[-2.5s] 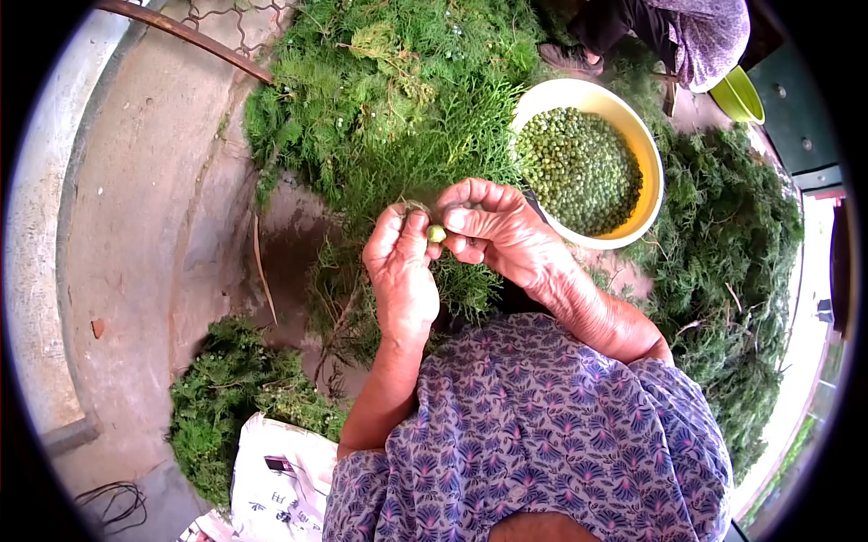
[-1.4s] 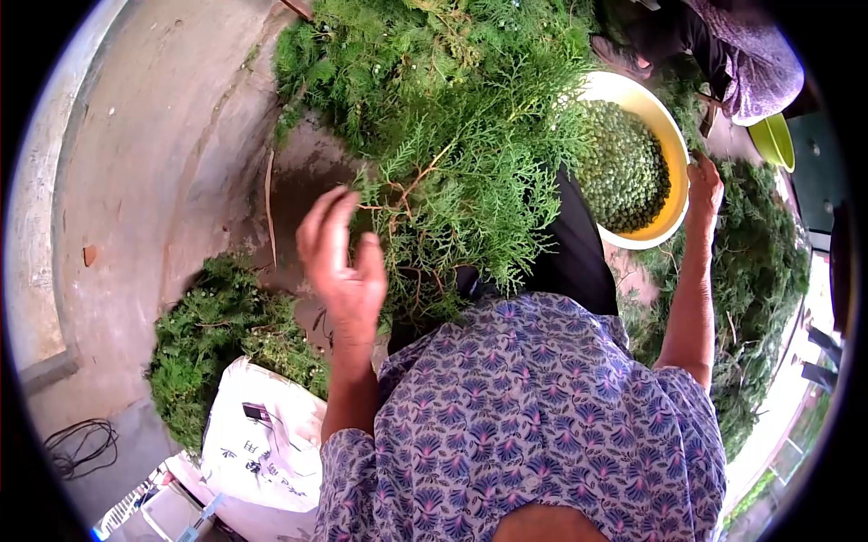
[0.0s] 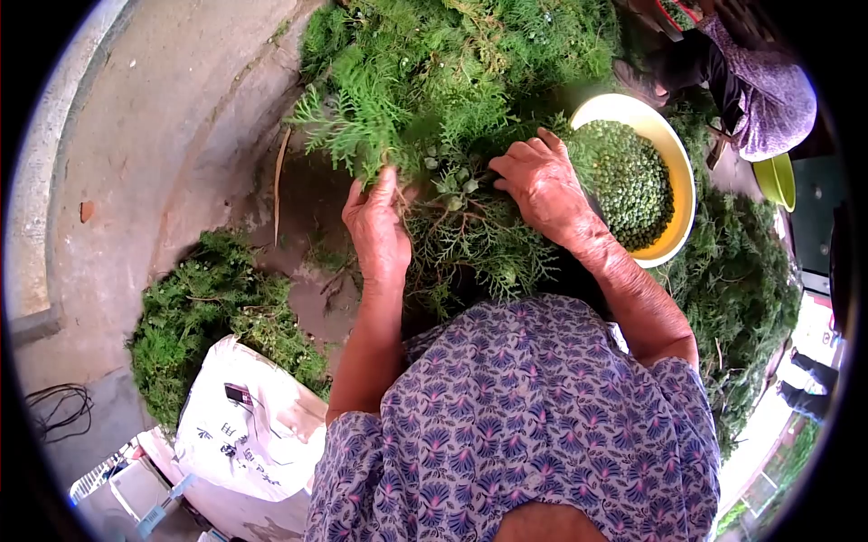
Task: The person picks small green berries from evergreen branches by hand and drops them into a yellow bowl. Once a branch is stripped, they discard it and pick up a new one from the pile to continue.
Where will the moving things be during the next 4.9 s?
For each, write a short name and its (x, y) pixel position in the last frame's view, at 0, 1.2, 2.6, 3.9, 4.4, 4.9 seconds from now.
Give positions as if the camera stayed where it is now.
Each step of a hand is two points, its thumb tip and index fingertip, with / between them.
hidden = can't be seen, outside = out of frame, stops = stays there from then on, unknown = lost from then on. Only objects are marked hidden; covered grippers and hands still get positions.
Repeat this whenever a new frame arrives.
evergreen branch with berries: (434, 183) (486, 177) outside outside (533, 6) (411, 83)
left hand: (380, 173)/(375, 167) (415, 242)/(412, 216) outside (510, 28)/(510, 33) (547, 50)/(548, 56) (441, 118)/(451, 116)
right hand: (502, 183)/(499, 168) (480, 198)/(490, 200) (628, 94)/(627, 78) (533, 16)/(528, 13) (557, 31)/(545, 39) (490, 69)/(476, 65)

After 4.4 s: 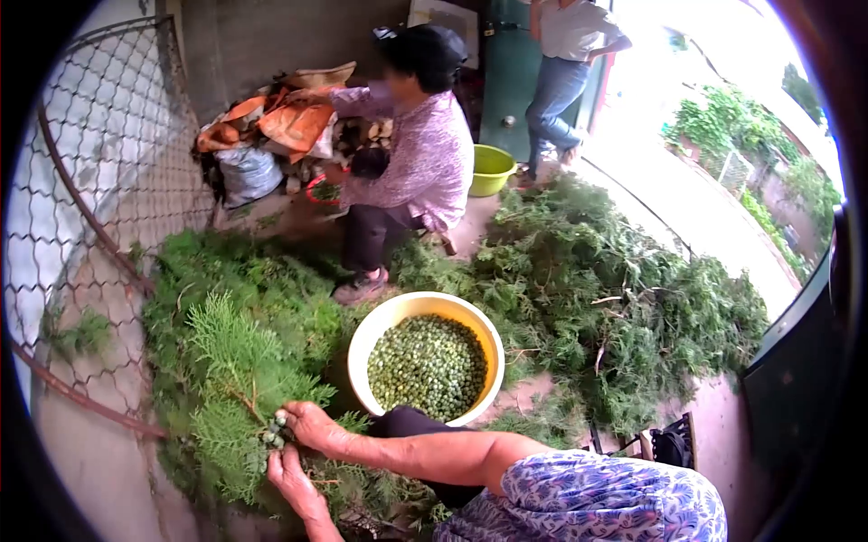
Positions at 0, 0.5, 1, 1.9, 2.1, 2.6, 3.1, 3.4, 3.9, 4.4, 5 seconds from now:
evergreen branch with berries: (255, 406) (268, 523) (281, 541) (291, 524) (300, 505) (299, 480) (297, 469) (298, 473) (301, 465) (311, 449) (297, 474)
left hand: (288, 445)/(292, 440) (300, 526)/(301, 520) outside/(307, 535) (321, 535)/(316, 529) (330, 517)/(326, 511) (337, 503)/(336, 499) (336, 498)/(341, 498) (336, 498)/(343, 501) (336, 493)/(342, 493) (348, 481)/(357, 484) (332, 500)/(339, 499)
right hand: (279, 411)/(281, 418) (285, 490)/(278, 493) (295, 525)/(296, 523) (322, 466)/(321, 463) (319, 496)/(309, 492) (330, 491)/(321, 479) (338, 481)/(330, 470) (346, 485)/(333, 479) (334, 469)/(334, 465) (347, 445)/(348, 453) (389, 379)/(385, 379)

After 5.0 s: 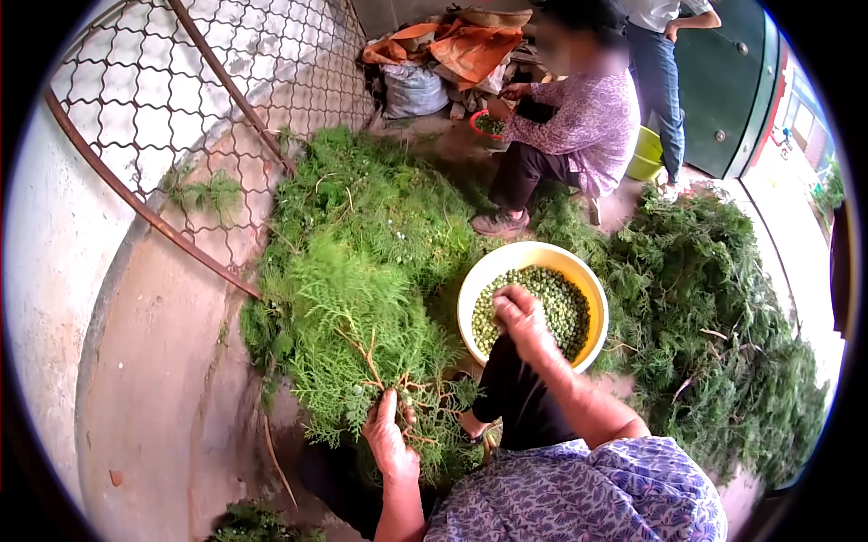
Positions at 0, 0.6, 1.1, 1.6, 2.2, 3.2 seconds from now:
right hand: (497, 302)/(493, 301) (475, 337)/(468, 331) (411, 393)/(409, 394) (494, 339)/(483, 326) (461, 368)/(448, 359) (440, 360)/(434, 347)

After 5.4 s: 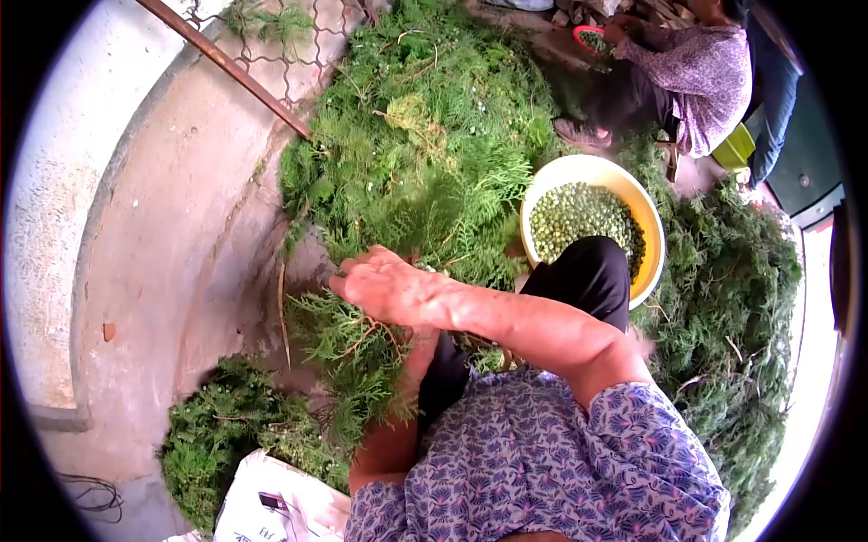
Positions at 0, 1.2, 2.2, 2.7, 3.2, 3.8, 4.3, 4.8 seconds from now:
evergreen branch with berries: (414, 278) (403, 321) (417, 323) (420, 307) (416, 265) (413, 262) (408, 264) (417, 266)
left hand: (427, 272)/(413, 262) (393, 326)/(370, 299) (405, 322)/(390, 300) (411, 296)/(398, 287) (402, 272)/(392, 266) (406, 263)/(401, 248) (406, 285)/(374, 269) (407, 265)/(395, 254)
right hand: (361, 294)/(346, 280) (405, 304)/(395, 267) (444, 307)/(436, 267) (460, 273)/(446, 252) (443, 284)/(448, 250) (432, 265)/(446, 238) (475, 224)/(458, 218) (444, 265)/(432, 243)

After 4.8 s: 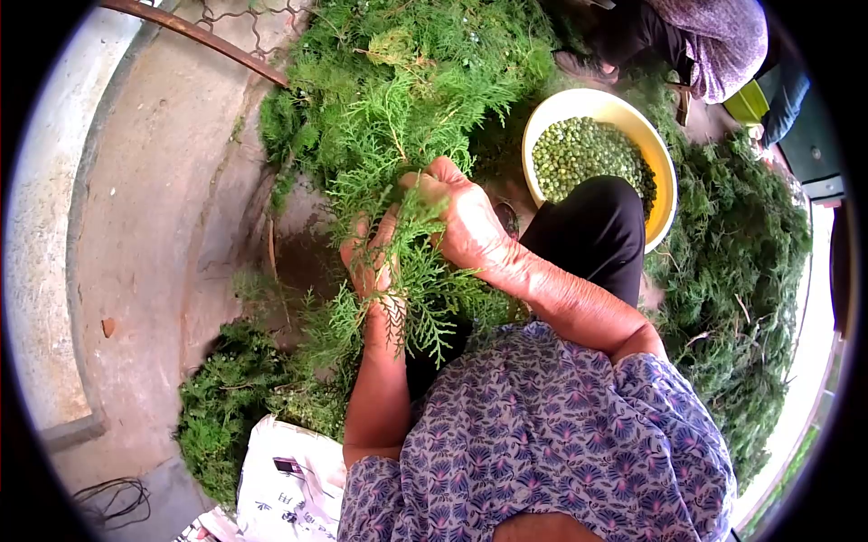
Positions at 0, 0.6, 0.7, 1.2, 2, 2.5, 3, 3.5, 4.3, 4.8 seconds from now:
left hand: (388, 216)/(376, 203) (367, 228)/(357, 212) (359, 236)/(351, 219) (369, 227)/(359, 214) (381, 217)/(377, 206) (364, 225)/(357, 209) (398, 214)/(359, 216) (371, 224)/(361, 215) (385, 218)/(377, 214) (354, 227)/(354, 212)
right hand: (432, 214)/(415, 189) (473, 146)/(460, 141) (479, 148)/(465, 148) (432, 215)/(431, 198) (452, 182)/(452, 197) (425, 204)/(427, 195) (435, 225)/(420, 203) (415, 224)/(421, 206) (439, 212)/(440, 217) (448, 181)/(443, 182)

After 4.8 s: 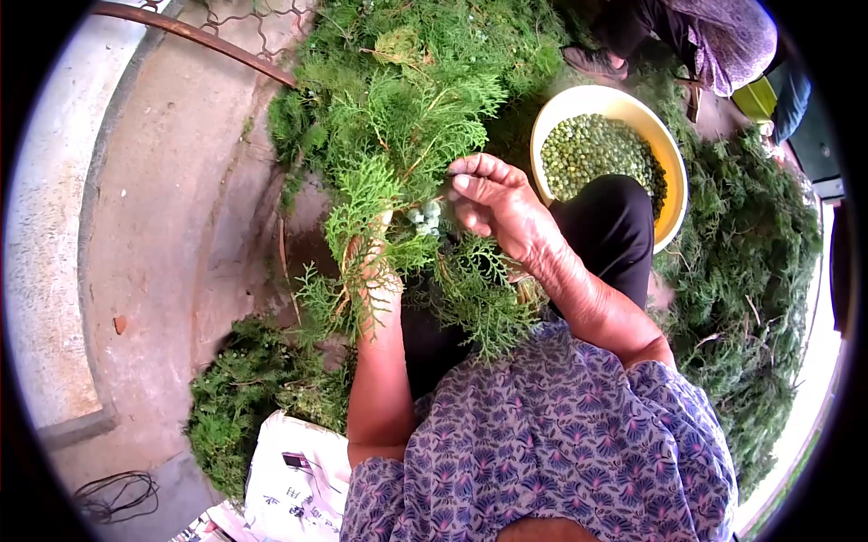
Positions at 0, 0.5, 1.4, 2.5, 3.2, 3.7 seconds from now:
left hand: (363, 226)/(363, 211) (366, 218)/(368, 206) (357, 248)/(351, 229) (373, 221)/(364, 212) (369, 206)/(360, 204) (380, 212)/(368, 201)
right hand: (456, 180)/(451, 181) (465, 192)/(468, 198) (426, 204)/(437, 211) (410, 214)/(430, 203) (435, 194)/(432, 185) (428, 205)/(444, 207)

